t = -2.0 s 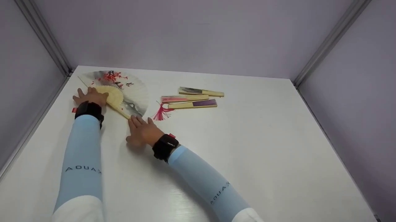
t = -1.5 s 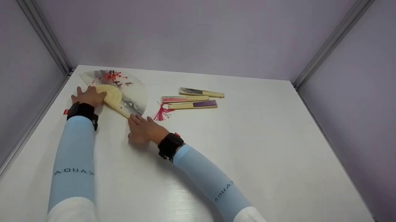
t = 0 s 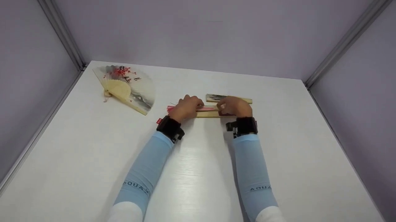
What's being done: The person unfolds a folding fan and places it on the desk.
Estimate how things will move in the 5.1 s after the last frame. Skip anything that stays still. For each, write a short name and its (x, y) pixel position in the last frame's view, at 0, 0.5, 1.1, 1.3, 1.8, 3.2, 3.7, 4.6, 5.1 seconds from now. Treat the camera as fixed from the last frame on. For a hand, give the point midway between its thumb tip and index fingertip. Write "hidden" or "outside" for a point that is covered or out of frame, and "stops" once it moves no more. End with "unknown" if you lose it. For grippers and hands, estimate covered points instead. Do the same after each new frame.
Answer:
pink folding fan: (210, 109) (211, 114) (215, 114) (211, 104) (200, 81) (206, 69) (207, 71) (205, 67) (203, 65)
purple folding fan with pink tassel: (215, 114) (222, 120) (221, 130) stops
left hand: (199, 109) (195, 114) (199, 112) (198, 99) (203, 80) (204, 82) (203, 83) (200, 82) (196, 81)
right hand: (220, 110) (220, 114) (224, 117) (220, 110) (201, 92) (205, 79) (205, 82) (207, 82) (208, 80)

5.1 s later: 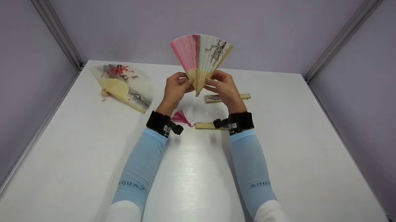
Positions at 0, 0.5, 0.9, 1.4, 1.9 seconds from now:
pink folding fan: (200, 62) (197, 58) (192, 50) (189, 48) hidden
left hand: (194, 78) (190, 75) (182, 71) (181, 70) unknown

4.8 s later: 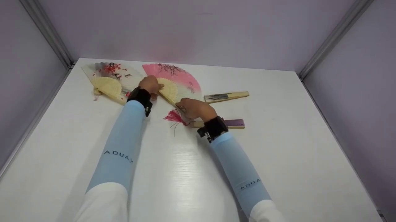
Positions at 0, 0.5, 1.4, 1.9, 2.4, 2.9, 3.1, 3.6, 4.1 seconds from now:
pink folding fan: (175, 85) (176, 84) (173, 83) (171, 83) (169, 84) (164, 82) stops
left hand: (162, 89) (162, 88) (159, 84) (158, 84) (157, 83) (179, 71) (203, 84) (212, 101) (212, 103)
right hand: (181, 111) (176, 109) (173, 111) (178, 111) unknown

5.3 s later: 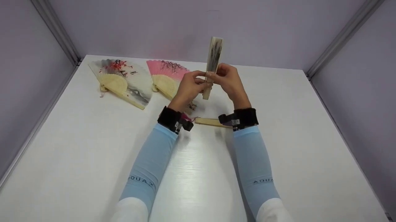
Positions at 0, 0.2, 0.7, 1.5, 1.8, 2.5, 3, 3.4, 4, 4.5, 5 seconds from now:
white folding fan with butterflies and flowers: (212, 67) (204, 65) (205, 64) (201, 60) (200, 58) (193, 45) (193, 42) (192, 42) (206, 52) (206, 58) (222, 72)
left hand: (211, 80) (205, 79) (205, 76) (197, 74) (196, 73) (181, 66) (185, 66) (185, 67) (196, 71) (194, 73) (208, 74)
right hand: (208, 73) (205, 72) (206, 71) (208, 72) (209, 73) (213, 68) (214, 67) (213, 72) (220, 82) (218, 85) (222, 96)

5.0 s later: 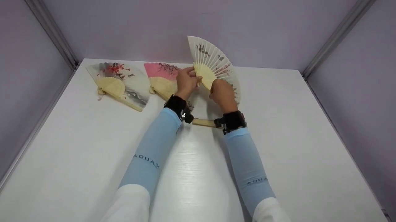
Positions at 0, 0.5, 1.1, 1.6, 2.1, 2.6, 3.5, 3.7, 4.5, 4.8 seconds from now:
white folding fan with butterflies and flowers: (213, 70) (221, 82) (221, 86) (220, 87) stops
left hand: (199, 73) (207, 84) (206, 88) (208, 91) (208, 90) (208, 83) (196, 71) (199, 81) (200, 118) (199, 120)
right hand: (213, 94) (214, 95) (214, 95) (216, 97) (216, 95) (217, 99) (219, 85) (216, 91) (214, 119) (211, 119)

